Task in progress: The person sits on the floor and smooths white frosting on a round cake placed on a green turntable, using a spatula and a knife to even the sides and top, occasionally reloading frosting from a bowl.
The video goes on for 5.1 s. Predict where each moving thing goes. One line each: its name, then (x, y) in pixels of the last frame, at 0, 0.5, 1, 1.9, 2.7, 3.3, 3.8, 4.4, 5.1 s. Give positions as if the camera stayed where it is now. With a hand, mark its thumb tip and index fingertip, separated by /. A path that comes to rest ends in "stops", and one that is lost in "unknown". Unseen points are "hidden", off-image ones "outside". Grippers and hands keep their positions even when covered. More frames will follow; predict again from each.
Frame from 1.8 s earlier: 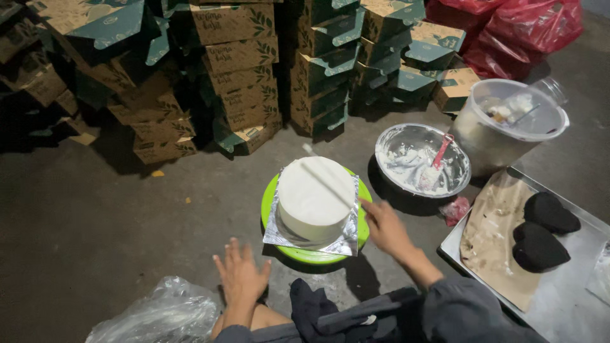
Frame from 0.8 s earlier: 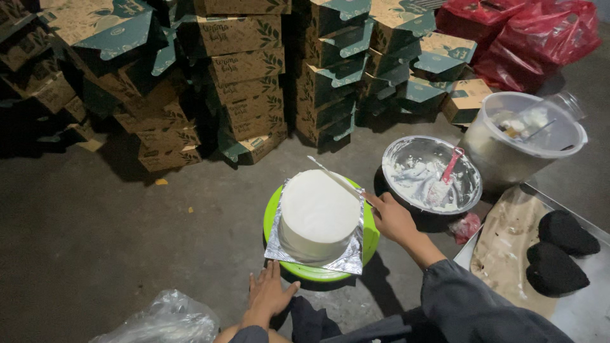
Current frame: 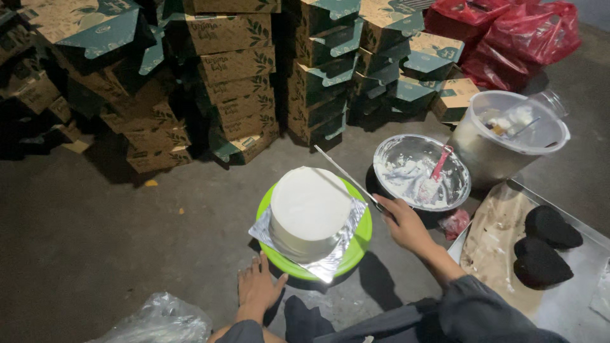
long knife with black handle: (355, 184) (339, 176) (337, 188) (335, 172) (329, 184) (344, 222) (339, 173) (337, 182) (347, 183)
left hand: (287, 277)/(263, 252) (295, 287)/(272, 260) (294, 287)/(271, 260) (295, 283)/(270, 256) (293, 283)/(269, 255) (282, 270)/(259, 245) (307, 280)/(278, 257) (304, 286)/(277, 259) (285, 268)/(262, 242)
right hand: (385, 218)/(376, 197) (365, 203)/(356, 186) (367, 213)/(355, 196) (364, 199)/(355, 181) (361, 201)/(348, 187) (388, 232)/(367, 219) (368, 199)/(358, 181) (366, 204)/(355, 188) (389, 215)/(376, 199)

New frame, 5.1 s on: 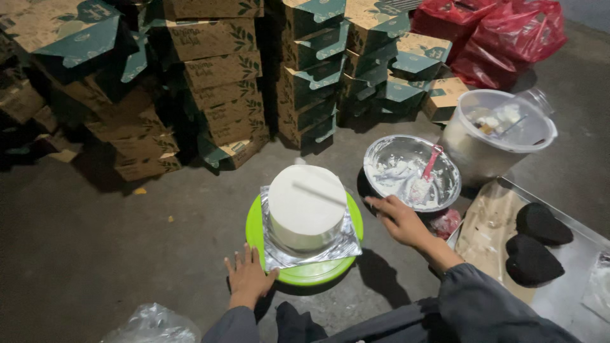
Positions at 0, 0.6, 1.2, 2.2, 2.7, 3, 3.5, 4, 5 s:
long knife with black handle: (338, 186) (334, 177) (336, 198) (336, 190) (336, 222) (339, 182) (332, 187) (332, 214) (322, 205)
left hand: (279, 273)/(255, 247) (291, 288)/(265, 260) (288, 282)/(262, 256) (283, 275)/(261, 259) (272, 265)/(254, 248) (270, 253)/(254, 240) (280, 271)/(262, 256) (271, 263)/(256, 246) (279, 280)/(266, 263)
right hand: (382, 217)/(367, 201) (362, 200)/(353, 184) (371, 219)/(355, 204) (369, 212)/(355, 196) (377, 239)/(357, 225) (377, 216)/(364, 197) (362, 209)/(351, 194) (372, 235)/(353, 220) (356, 222)/(341, 208)

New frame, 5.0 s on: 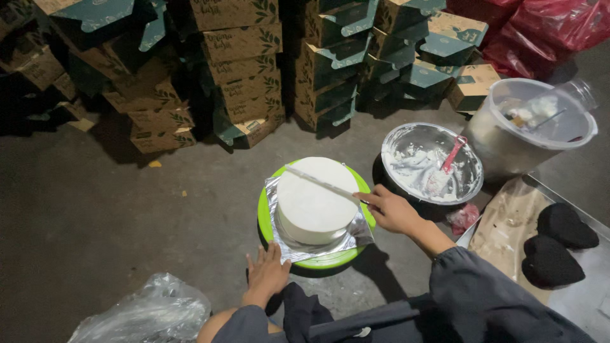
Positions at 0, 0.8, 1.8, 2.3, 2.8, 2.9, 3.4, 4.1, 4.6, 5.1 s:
long knife with black handle: (336, 190) (339, 168) (324, 202) (342, 170) (333, 170) (332, 176) (331, 204) (423, 189) (428, 184) (408, 214)
left hand: (287, 260)/(275, 243) (278, 248)/(266, 230) (272, 250)/(263, 232) (267, 230)/(257, 212) (281, 255)/(270, 237) (279, 253)/(269, 235) (267, 239)/(262, 219) (261, 248)/(248, 228) (253, 253)/(230, 230) (256, 257)/(230, 232)
right hand: (370, 209)/(356, 194) (372, 194)/(360, 178) (367, 215)/(348, 203) (391, 206)/(374, 188) (366, 190)/(354, 175) (365, 193)/(351, 179) (375, 217)/(356, 205) (425, 208)/(426, 194) (413, 209)/(430, 200) (383, 248)/(399, 238)

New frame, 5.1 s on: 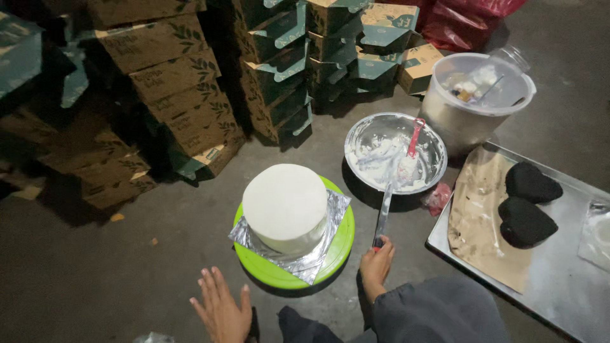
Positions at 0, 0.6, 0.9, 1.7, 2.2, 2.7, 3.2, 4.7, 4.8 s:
long knife with black handle: (386, 205) (391, 205) (392, 200) (383, 224) (440, 188) (421, 152) (301, 123) (354, 133) (355, 133)
white frosted cake on foil board: (285, 210) (285, 210) (285, 210) (285, 210) (285, 210) (285, 210) (294, 195) (285, 204) (285, 204)
green turntable: (293, 247) (293, 247) (293, 247) (293, 247) (293, 247) (293, 247) (301, 231) (294, 249) (294, 249)
left hand: (245, 287)/(212, 268) (249, 278)/(213, 262) (247, 278)/(211, 265) (260, 275)/(224, 251) (257, 255)/(201, 232) (261, 232)/(205, 209) (278, 254)/(251, 244) outside outside
right hand: (370, 245)/(383, 231) (378, 225)/(386, 219) (390, 204)/(386, 200) (380, 218)/(373, 221) (440, 184)/(420, 184) (425, 163)/(412, 157) (331, 133)/(326, 122) (378, 135)/(371, 127) (377, 136)/(368, 127)

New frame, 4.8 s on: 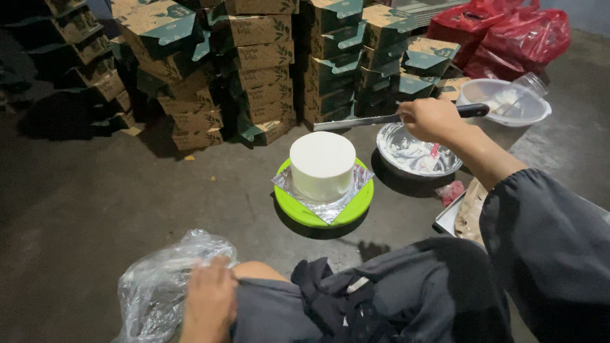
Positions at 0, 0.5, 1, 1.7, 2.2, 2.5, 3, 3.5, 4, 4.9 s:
long knife with black handle: (389, 118) (351, 114) (335, 124) (332, 130) (330, 131) (327, 132) (334, 108) (326, 109) (311, 118) (315, 162)
white frosted cake on foil board: (322, 167) (323, 169) (336, 181) stops
green turntable: (323, 197) (322, 199) (332, 209) stops
left hand: (233, 280)/(226, 266) (299, 205)/(280, 193) (322, 223)/(299, 219) (324, 231)/(301, 224) (326, 232)/(302, 223) (325, 232)/(302, 223) (324, 231)/(302, 222) (324, 231)/(302, 222) (324, 232)/(308, 227) (312, 220)/(297, 207)
right hand: (406, 121)/(400, 115) (368, 110)/(363, 105) (343, 115)/(347, 118) (338, 121)/(342, 124) (333, 123)/(336, 125) (326, 126)/(330, 126) (321, 129)/(328, 129) (314, 134)/(320, 134) (307, 144)/(313, 141) (322, 168)/(326, 161)

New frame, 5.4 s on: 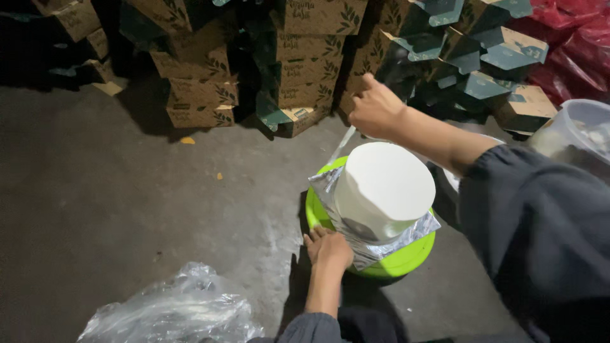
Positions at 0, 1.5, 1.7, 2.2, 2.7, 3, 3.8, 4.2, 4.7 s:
long knife with black handle: (349, 135) (356, 169) (361, 182) (395, 210) (362, 132) (361, 115) (373, 183) (402, 208) (462, 208)
left hand: (341, 248)/(325, 230) (340, 249)/(326, 224) (337, 247)/(321, 221) (330, 243)/(315, 215) (332, 245)/(325, 245) (326, 251)/(323, 250) (315, 239)/(310, 236) (308, 227)/(302, 227) (301, 203)/(289, 205)
right hand: (365, 131)/(371, 129) (370, 178)/(374, 167) (380, 185)/(383, 174) (429, 209)/(429, 202) (354, 151)/(350, 146) (350, 148)/(358, 147) (382, 192)/(386, 186) (422, 217)/(422, 209) (483, 225)/(483, 215)

